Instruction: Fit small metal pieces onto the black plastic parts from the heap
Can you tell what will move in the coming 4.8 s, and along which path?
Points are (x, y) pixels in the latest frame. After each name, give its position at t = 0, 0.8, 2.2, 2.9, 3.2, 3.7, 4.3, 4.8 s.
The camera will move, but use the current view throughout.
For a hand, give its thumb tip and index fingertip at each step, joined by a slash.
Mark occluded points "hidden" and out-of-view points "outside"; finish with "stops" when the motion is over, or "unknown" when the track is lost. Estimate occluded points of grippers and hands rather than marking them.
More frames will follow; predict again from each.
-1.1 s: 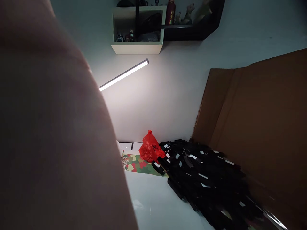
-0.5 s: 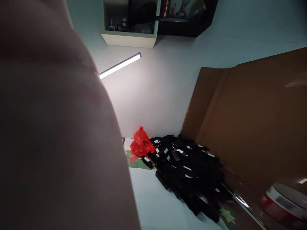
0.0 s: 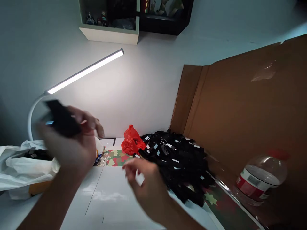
black plastic part: (62, 119) (121, 159) hidden (102, 151) (104, 153) (106, 154) (112, 154) (114, 155)
left hand: (66, 114)/(87, 120) (122, 152)/(121, 156) unknown
right hand: (128, 171)/(123, 173) outside/(100, 225) (116, 151)/(117, 155) (110, 162)/(107, 160) (111, 161)/(110, 160) (111, 152)/(112, 151) (114, 147)/(117, 147) (119, 147)/(117, 148)

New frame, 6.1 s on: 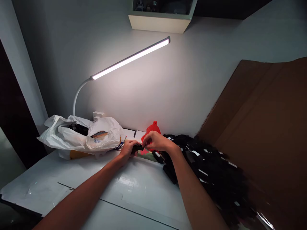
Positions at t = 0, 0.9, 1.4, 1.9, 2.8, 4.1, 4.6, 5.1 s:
black plastic part: (138, 148) (136, 148) (136, 148) (133, 141) (137, 141) (137, 143) stops
left hand: (139, 143)/(140, 147) (138, 143)/(139, 149) (137, 143)/(139, 147) (131, 138)/(134, 140) (138, 138)/(138, 138) (141, 140)/(136, 141) (139, 141)/(137, 140) (140, 141)/(138, 139)
right hand: (148, 148)/(143, 149) (147, 150)/(140, 151) (144, 149)/(142, 150) (137, 143)/(136, 140) (141, 135)/(140, 137) (139, 138)/(142, 144) stops

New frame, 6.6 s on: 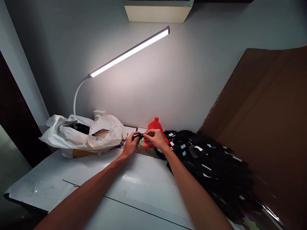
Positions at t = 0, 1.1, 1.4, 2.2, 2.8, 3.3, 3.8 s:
black plastic part: (138, 137) (139, 139) (140, 138) (152, 134) hidden hidden hidden
left hand: (140, 137)/(141, 134) (139, 139)/(142, 138) (142, 141)/(143, 137) (143, 145)/(144, 137) (146, 150)/(149, 149) (149, 157)/(154, 152) (139, 143)/(140, 133)
right hand: (141, 135)/(144, 137) (152, 143)/(149, 144) (150, 146)/(156, 149) (154, 134)/(153, 131) (172, 129)/(174, 132) (160, 145)/(159, 142) (152, 158)/(148, 155)

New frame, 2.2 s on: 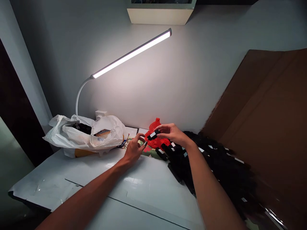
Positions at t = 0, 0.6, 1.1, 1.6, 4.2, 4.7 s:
left hand: (144, 145)/(145, 138) (147, 151)/(150, 150) (150, 157)/(155, 153) (140, 144)/(141, 134) unknown
right hand: (156, 135)/(155, 132) (174, 129)/(175, 133) (162, 145)/(161, 142) (153, 159)/(149, 156) (90, 135)/(87, 129) (95, 130)/(89, 129)

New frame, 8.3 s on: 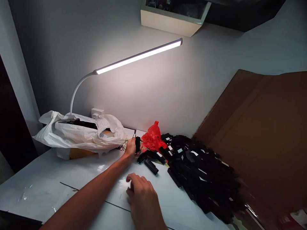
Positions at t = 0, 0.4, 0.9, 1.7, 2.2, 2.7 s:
right hand: (135, 195)/(125, 186) (142, 148)/(142, 150) (142, 141)/(142, 144) stops

